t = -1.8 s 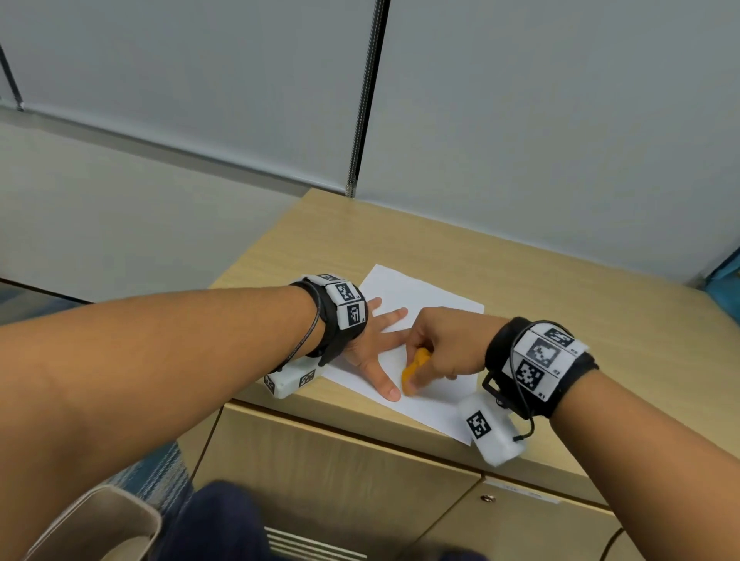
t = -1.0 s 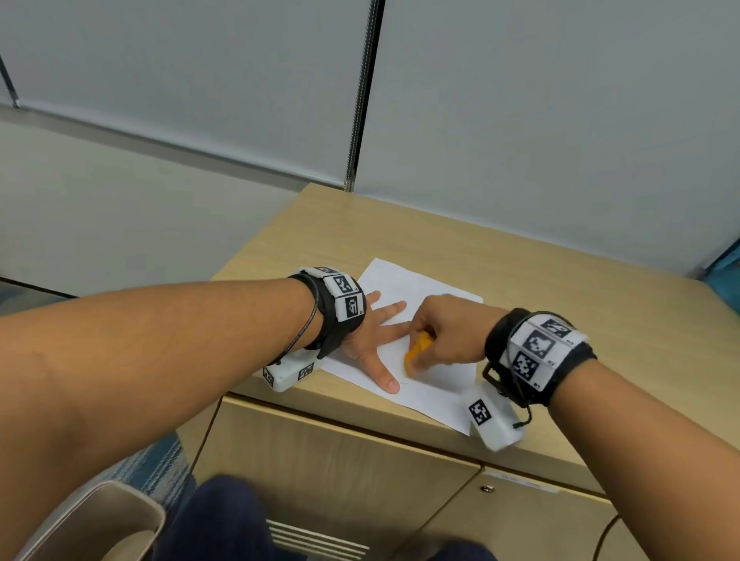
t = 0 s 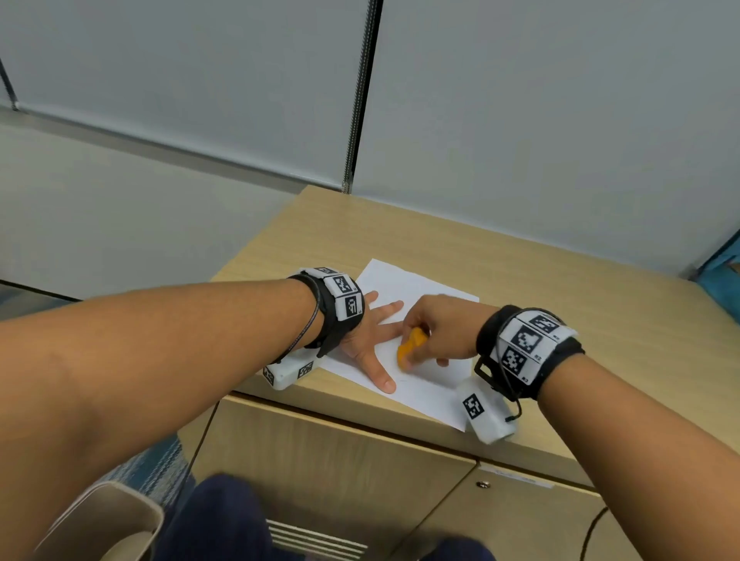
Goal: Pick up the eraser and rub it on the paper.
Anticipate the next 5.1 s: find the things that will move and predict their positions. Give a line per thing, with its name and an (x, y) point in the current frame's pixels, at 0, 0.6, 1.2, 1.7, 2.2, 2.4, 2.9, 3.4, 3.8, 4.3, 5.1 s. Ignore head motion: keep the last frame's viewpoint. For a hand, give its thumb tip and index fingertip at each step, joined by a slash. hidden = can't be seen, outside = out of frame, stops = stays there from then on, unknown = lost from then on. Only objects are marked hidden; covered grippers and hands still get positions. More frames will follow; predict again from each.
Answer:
orange eraser: (409, 347) (448, 319) (426, 326) (422, 334) (420, 336) (422, 334) (415, 344) (421, 342) (427, 319) stops
left hand: (387, 390)/(410, 321) (380, 388)/(412, 318) (407, 374)/(432, 312) (408, 372)/(429, 314) (409, 373)/(429, 313) (408, 372)/(430, 310) (400, 381)/(430, 323) (399, 379)/(430, 313) stops
right hand: (401, 358)/(418, 352) (438, 324)/(448, 326) (415, 335)/(428, 331) (411, 345)/(429, 341) (410, 347)/(427, 342) (410, 345)/(425, 340) (406, 355)/(421, 348) (412, 351)/(427, 344) (419, 334)/(437, 328) stops

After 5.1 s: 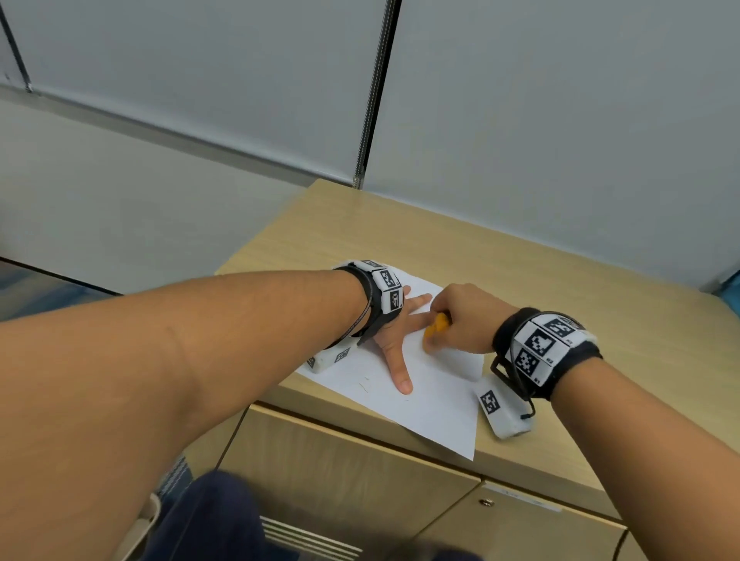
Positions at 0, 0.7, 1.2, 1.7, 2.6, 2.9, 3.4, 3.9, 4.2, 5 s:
orange eraser: (436, 330) (435, 320) (434, 325) (456, 320) (440, 319) (437, 325) (440, 314) (433, 307) (428, 312) (426, 317)
white sheet of paper: (405, 357) (404, 356) (405, 358) (405, 359) (402, 376) stops
right hand: (426, 344)/(447, 339) (425, 337)/(444, 334) (428, 339)/(444, 337) (443, 324)/(460, 329) (427, 327)/(449, 326) (424, 332)/(450, 329) (429, 326)/(449, 323) (425, 319)/(443, 317) (420, 324)/(437, 322) (417, 328)/(433, 323)

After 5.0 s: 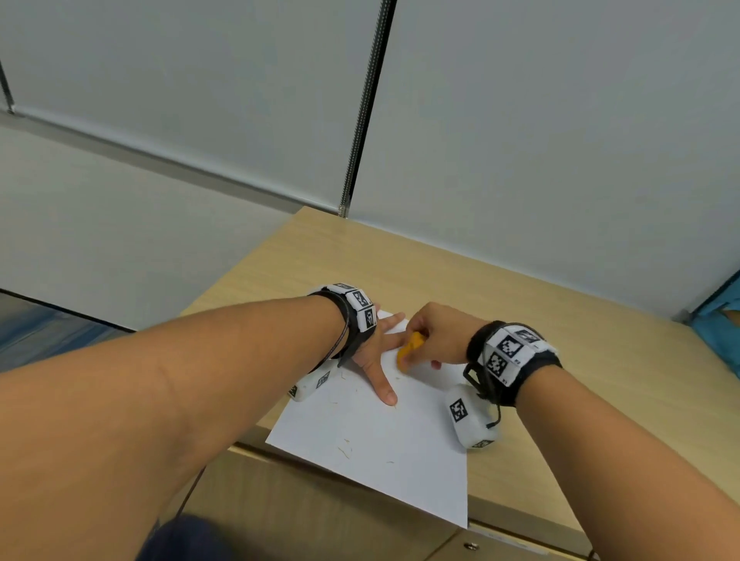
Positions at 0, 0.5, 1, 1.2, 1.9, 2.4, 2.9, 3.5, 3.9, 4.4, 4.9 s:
orange eraser: (409, 349) (418, 338) (418, 332) (417, 350) (422, 352) (423, 330) (421, 345) (433, 343) (423, 350) (408, 342) (429, 330)
right hand: (400, 361)/(416, 355) (407, 350)/(424, 350) (405, 348)/(423, 347) (405, 364)/(422, 358) (410, 363)/(428, 359) (411, 341)/(428, 340) (410, 358)/(423, 353) (421, 359)/(437, 355) (411, 365)/(422, 360) (395, 358)/(408, 356) (417, 340)/(429, 340)

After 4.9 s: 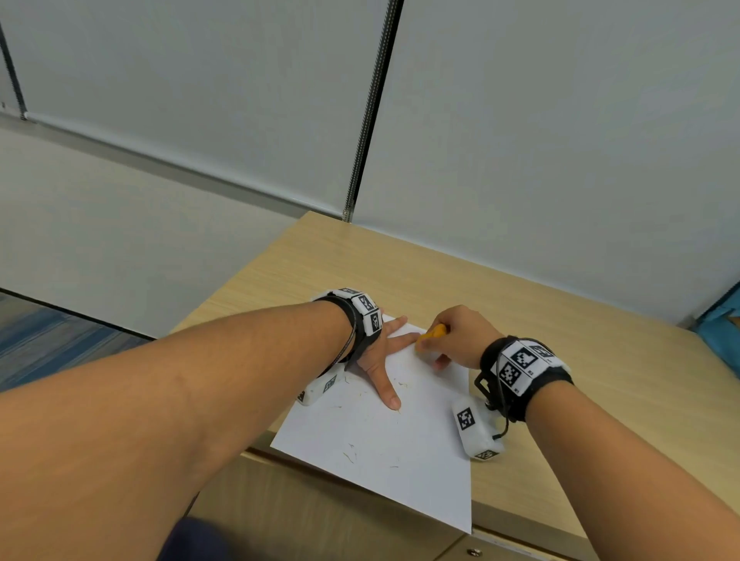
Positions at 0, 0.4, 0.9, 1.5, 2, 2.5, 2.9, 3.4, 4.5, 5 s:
orange eraser: (432, 334) (440, 349) (443, 365) (441, 367) (441, 367) (393, 344) (374, 341) (373, 339) (360, 349) (370, 336)
white sheet of paper: (391, 415) (391, 414) (390, 421) (393, 425) stops
left hand: (390, 406)/(418, 330) (390, 406)/(416, 334) (398, 416)/(407, 357) (403, 413)/(418, 375) (348, 376)/(366, 324) (353, 394)/(374, 328) (351, 393)/(375, 323) (351, 386)/(371, 322) (352, 387)/(372, 332) (352, 387)/(374, 324)
right hand: (421, 344)/(433, 344) (433, 351)/(442, 350) (436, 371)/(449, 363) (439, 369)/(453, 363) (435, 370)/(451, 364) (391, 355)/(401, 353) (367, 350)/(377, 345) (367, 346)/(381, 343) (355, 361)/(369, 355) (363, 344)/(378, 343)

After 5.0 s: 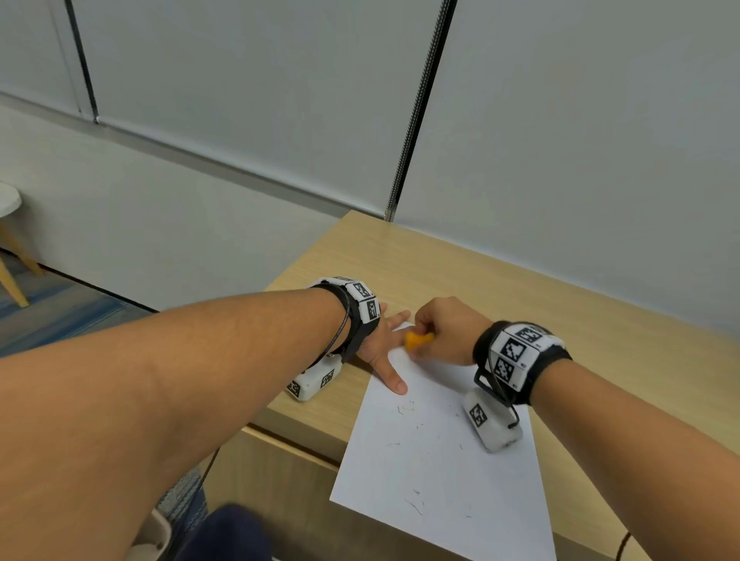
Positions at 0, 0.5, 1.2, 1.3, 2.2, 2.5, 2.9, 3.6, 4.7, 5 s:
orange eraser: (417, 340) (428, 340) (437, 340) (423, 360) (425, 351) (427, 352) (416, 368) (429, 363) (441, 357) (445, 364)
right hand: (410, 348)/(426, 348) (419, 348)/(437, 346) (430, 339)/(450, 346) (416, 363)/(439, 364) (418, 355)/(438, 357) (419, 355)/(442, 357) (410, 372)/(433, 372) (419, 363)/(446, 367) (435, 355)/(457, 364) (439, 372)/(462, 370)

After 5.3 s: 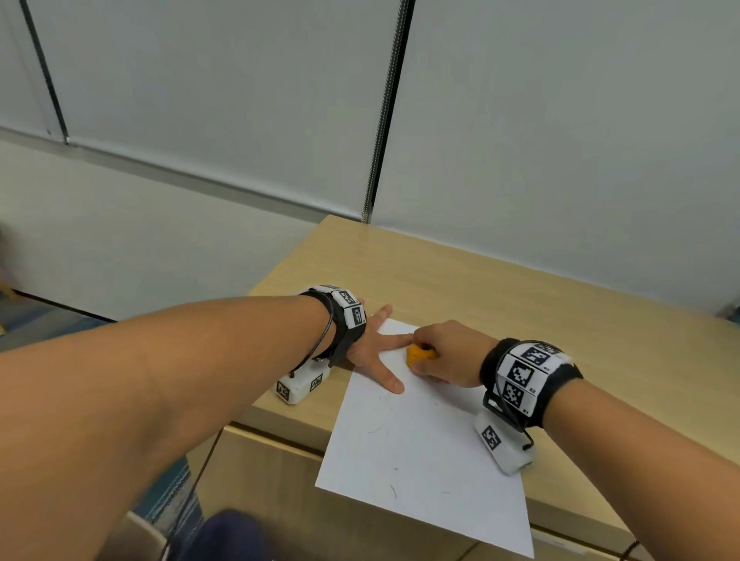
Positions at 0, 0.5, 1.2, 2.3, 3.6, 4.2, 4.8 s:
orange eraser: (420, 355) (419, 348) (426, 341) (420, 344) (411, 331) (427, 342) (459, 339)
white sheet of paper: (425, 425) (428, 424) (436, 416) (435, 416) (436, 416) (435, 414) (378, 398)
left hand: (399, 389)/(417, 331) (398, 396)/(418, 329) (407, 393)/(421, 324) (406, 393)/(421, 322) (405, 396)/(416, 325) (396, 395)/(417, 322) (400, 360)/(417, 324)
right hand: (415, 364)/(424, 366) (413, 351)/(429, 359) (420, 342)/(436, 354) (417, 347)/(436, 355) (406, 336)/(420, 343) (424, 337)/(443, 350) (454, 343)/(468, 359)

